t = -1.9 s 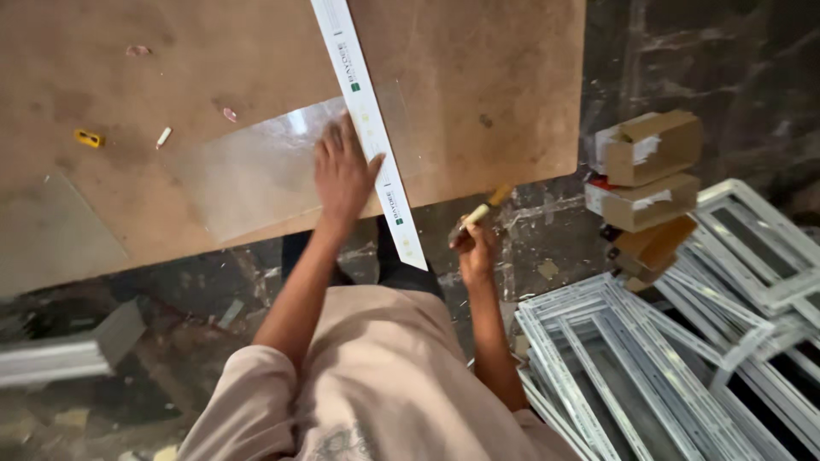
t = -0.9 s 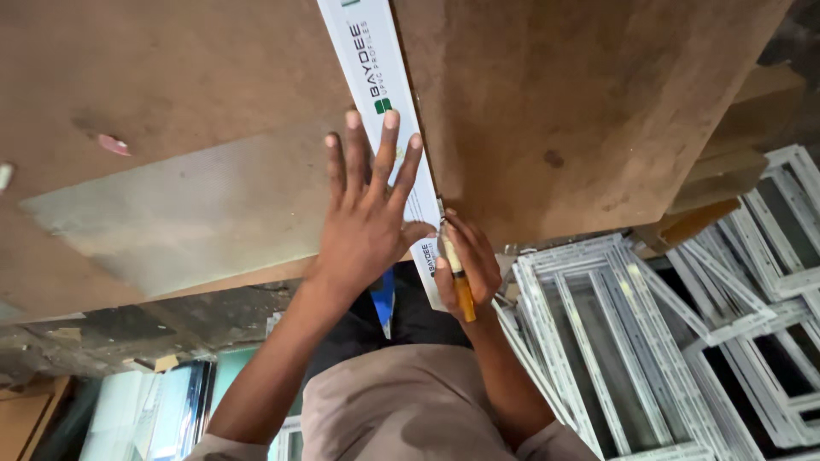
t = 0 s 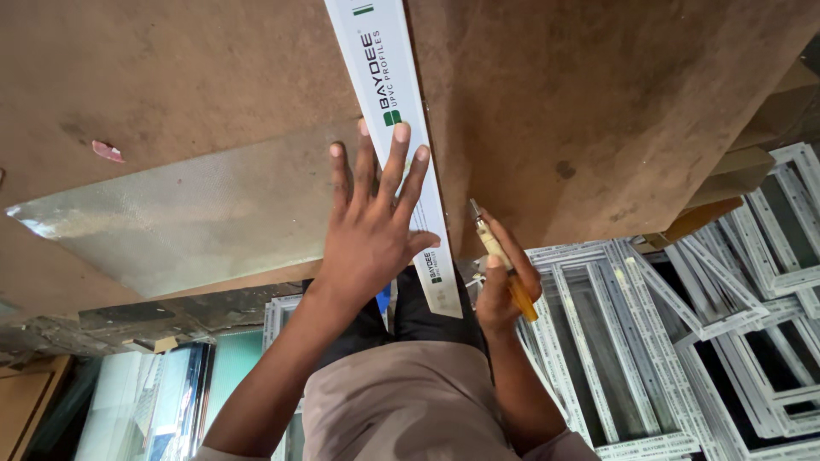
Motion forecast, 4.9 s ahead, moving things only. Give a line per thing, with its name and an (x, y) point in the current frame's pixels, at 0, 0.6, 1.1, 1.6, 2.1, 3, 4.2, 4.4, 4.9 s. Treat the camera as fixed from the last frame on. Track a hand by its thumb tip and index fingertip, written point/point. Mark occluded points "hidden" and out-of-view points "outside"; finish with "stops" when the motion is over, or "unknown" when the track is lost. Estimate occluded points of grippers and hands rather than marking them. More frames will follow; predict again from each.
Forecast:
white uPVC profile length: (392, 113) (394, 110) (392, 111) (393, 109) (391, 108) (397, 128) (522, 49) stops
glass cutter with amber handle: (502, 260) (459, 253) (449, 187) (451, 188) (450, 213) (463, 283) (502, 41) stops
long frosted glass pane: (243, 205) (243, 205) (243, 205) (243, 205) (243, 205) (243, 205) (259, 220) (252, 203) (199, 238)
left hand: (433, 249)/(424, 150) (436, 244)/(413, 147) (434, 234)/(414, 147) (434, 241)/(416, 149) (433, 223)/(415, 143) (433, 240)/(410, 136) (380, 241)/(403, 202) (336, 256)/(371, 232) (248, 240)/(215, 192)
right hand: (492, 255)/(491, 221) (447, 240)/(452, 208) (434, 172)/(440, 134) (434, 173)/(439, 136) (436, 194)/(438, 160) (455, 270)/(455, 250) (375, 157)/(344, 118) (320, 216)/(306, 173) (241, 261)/(266, 226)

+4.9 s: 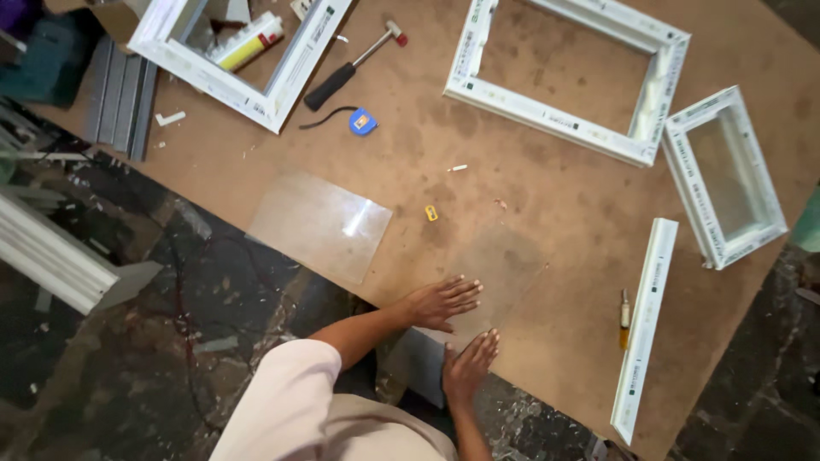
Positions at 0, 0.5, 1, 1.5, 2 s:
long frosted glass pane: (468, 314) (475, 311) (484, 292) stops
left hand: (452, 335)/(479, 301) (435, 293)/(443, 270) (302, 62)/(296, 55) outside outside
right hand: (448, 343)/(486, 331) (456, 331)/(497, 319) (473, 317)/(509, 316) (386, 383)/(401, 385) (377, 356)/(397, 354)

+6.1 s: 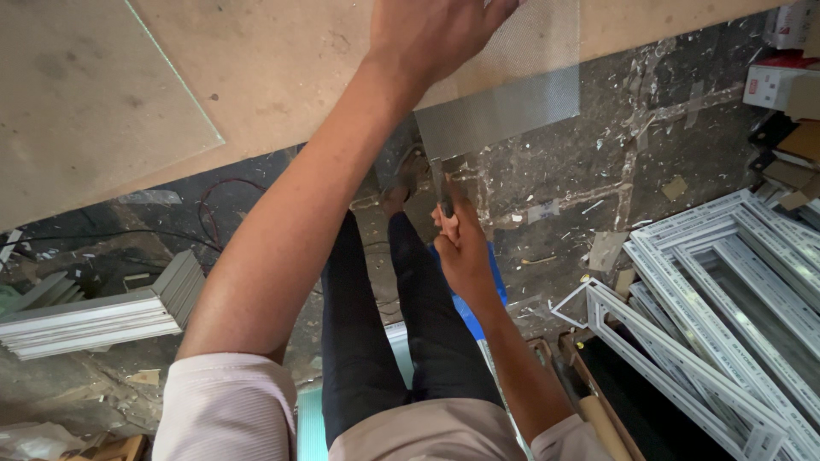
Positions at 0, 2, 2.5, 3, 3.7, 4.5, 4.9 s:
red-handled pliers: (446, 211) (429, 231) (394, 260) (472, 124) outside stops
thin glass strip: hidden (469, 163) (356, 121) outside stops
right hand: (445, 236)/(445, 181) (433, 244)/(435, 218) (424, 295)/(394, 253) (479, 158)/(482, 116) outside outside outside

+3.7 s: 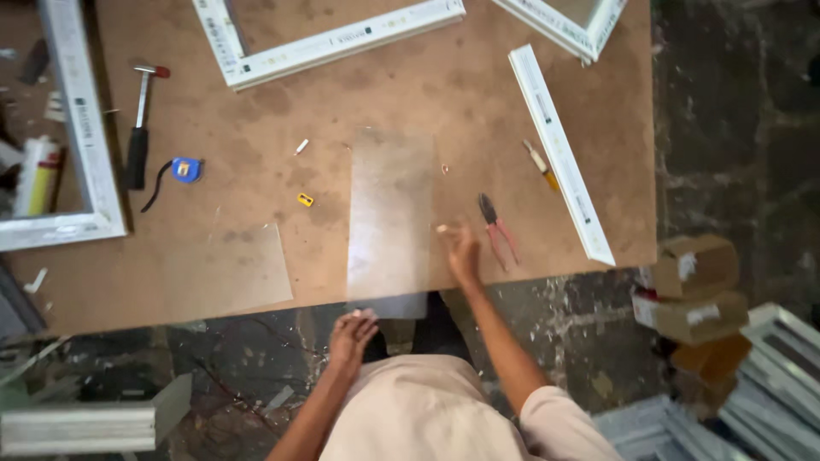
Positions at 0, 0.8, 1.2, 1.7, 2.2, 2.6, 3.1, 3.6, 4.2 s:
long frosted glass pane: (391, 224) (380, 179) (366, 110) (374, 94) (367, 76) (370, 72) (365, 67) (354, 52) (349, 42)
left hand: (360, 308)/(359, 308) (300, 238)/(293, 234) (304, 192)/(311, 187) (299, 167)/(305, 165) (273, 128)/(277, 126) (277, 133)/(281, 131) (269, 122)/(276, 119) (261, 107)/(270, 107) (253, 93)/(261, 93)
right hand: (439, 221)/(448, 216) (396, 194)/(390, 178) (381, 127)/(382, 113) (380, 117)/(386, 108) (366, 107)/(373, 96) (368, 106)/(375, 94) (365, 102)/(372, 91) (352, 75)/(361, 67) (344, 63)/(353, 55)

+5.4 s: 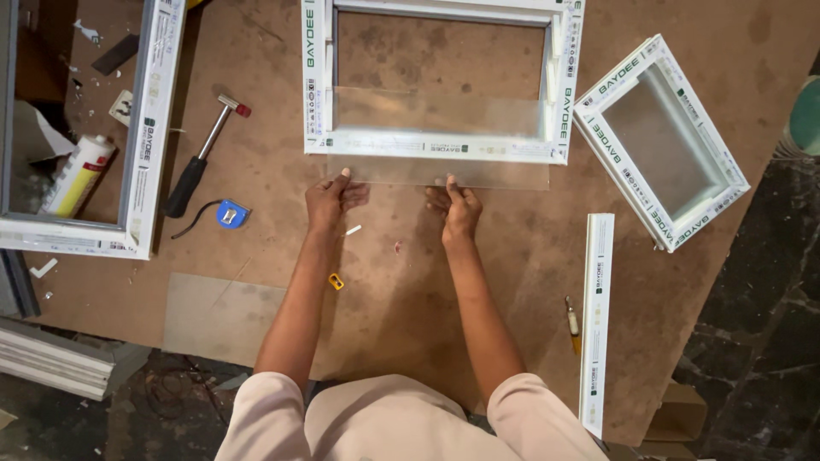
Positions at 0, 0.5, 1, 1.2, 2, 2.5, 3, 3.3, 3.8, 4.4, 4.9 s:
long frosted glass pane: (438, 138) (433, 167) (429, 288) (431, 295) (421, 313) (439, 306) stops
blue tape measure: (231, 214) (231, 214) (231, 214) (231, 214) (231, 214) (231, 214) (232, 213) (264, 211) (347, 262) (358, 254) (348, 248)
left hand: (348, 164)/(356, 175) (338, 195)/(345, 202) (368, 348)/(371, 351) (387, 364)/(389, 370) (366, 362)/(356, 350) (369, 338)/(360, 324) (260, 241)/(248, 211) (275, 224)/(268, 209) (328, 183)/(324, 184) (336, 90)/(340, 85) (334, 82)/(354, 58)
right hand: (450, 173)/(445, 173) (448, 200)/(450, 185) (445, 303)/(442, 294) (455, 301)/(455, 295) (437, 302)/(437, 297) (469, 299)/(475, 311) (407, 350)/(427, 327) (383, 314)/(403, 293) (344, 245)/(341, 240) (356, 227)/(349, 233) (344, 221)/(337, 227)

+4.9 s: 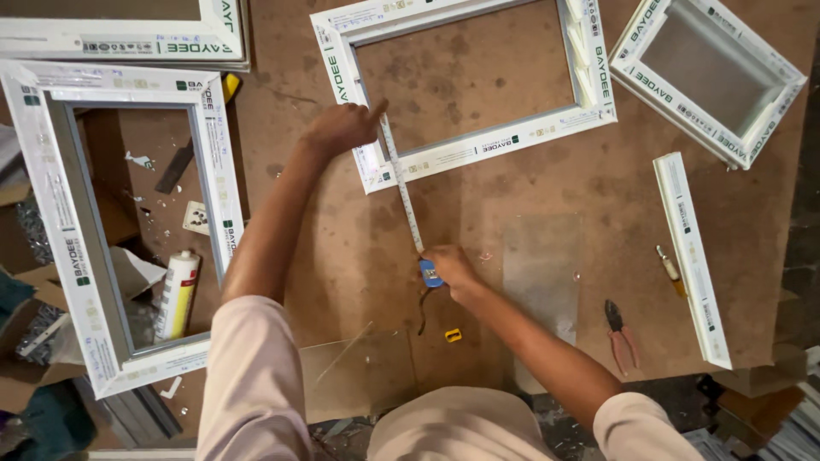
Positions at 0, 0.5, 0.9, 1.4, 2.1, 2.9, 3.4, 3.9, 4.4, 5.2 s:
red-handled pliers: (619, 333) (619, 333) (619, 333) (619, 333) (619, 333) (619, 333) (619, 333) (619, 333) (620, 326) (668, 301)
blue tape measure: (432, 273) (433, 272) (437, 275) (428, 282) (427, 283) (425, 284) (416, 286) (547, 368) (565, 370) (594, 374)
left hand: (377, 124)/(388, 94) (392, 164)/(356, 142) (396, 176)/(363, 156) (395, 179)/(377, 176) (395, 180)/(385, 183) (395, 179)/(385, 183) (396, 223)/(381, 216) (497, 361)/(495, 329) (534, 356)/(539, 303) (570, 343)/(558, 329)
right hand: (421, 249)/(416, 257) (424, 249)/(418, 258) (426, 252)/(423, 263) (418, 260)/(415, 269) (419, 262)/(414, 270) (418, 264)/(413, 270) (414, 264)/(408, 273) (544, 339)/(543, 335) (615, 342)/(640, 323) (590, 360)/(581, 343)

